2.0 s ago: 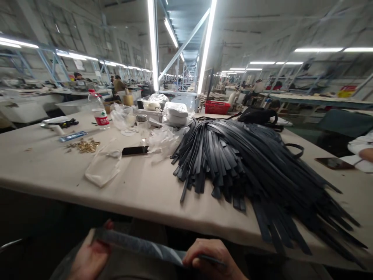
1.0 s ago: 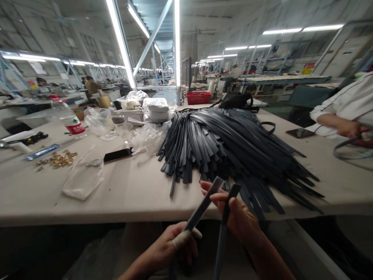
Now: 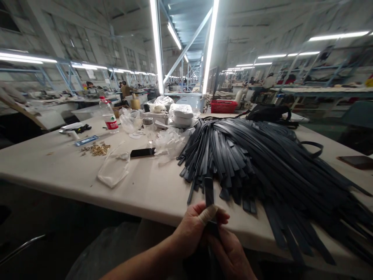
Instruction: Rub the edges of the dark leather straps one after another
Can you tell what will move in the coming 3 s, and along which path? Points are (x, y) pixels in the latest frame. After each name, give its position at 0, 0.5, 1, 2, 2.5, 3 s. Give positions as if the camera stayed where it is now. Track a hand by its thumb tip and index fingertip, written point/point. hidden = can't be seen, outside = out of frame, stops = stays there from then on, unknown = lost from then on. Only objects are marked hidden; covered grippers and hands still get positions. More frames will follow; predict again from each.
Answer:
dark leather strap: (212, 229) (206, 222) (207, 244) (243, 263) (245, 267) outside
left hand: (215, 205)/(222, 212) (202, 196)/(208, 203) (208, 208)/(214, 218) (236, 248)/(234, 262) (249, 248)/(247, 250) outside
right hand: (209, 236)/(203, 243) (207, 234)/(200, 241) (225, 225)/(214, 221) (245, 207)/(233, 195) (243, 213)/(232, 208) (338, 258)/(317, 250)

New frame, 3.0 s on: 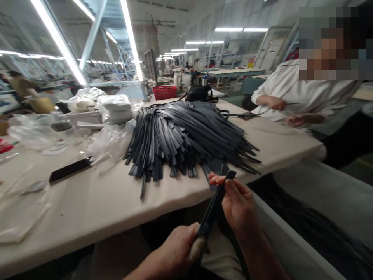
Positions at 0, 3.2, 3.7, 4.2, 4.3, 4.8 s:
dark leather strap: (211, 212) hidden hidden hidden (153, 199) (106, 217)
translucent plastic sleeve: hidden (100, 155) (114, 166) (106, 204) (99, 205) (98, 192)
left hand: (207, 241)/(208, 250) (113, 168)/(108, 160) (111, 174)/(116, 181) (97, 199)/(107, 194) (92, 201)/(100, 195) (95, 193)/(108, 184)

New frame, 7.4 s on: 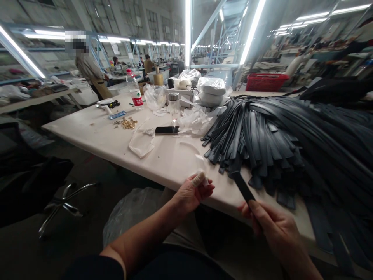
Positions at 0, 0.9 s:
dark leather strap: (247, 194) (230, 209)
left hand: (203, 173)/(204, 179) (213, 178)/(212, 182)
right hand: (248, 199)/(241, 209) (233, 218)/(229, 226)

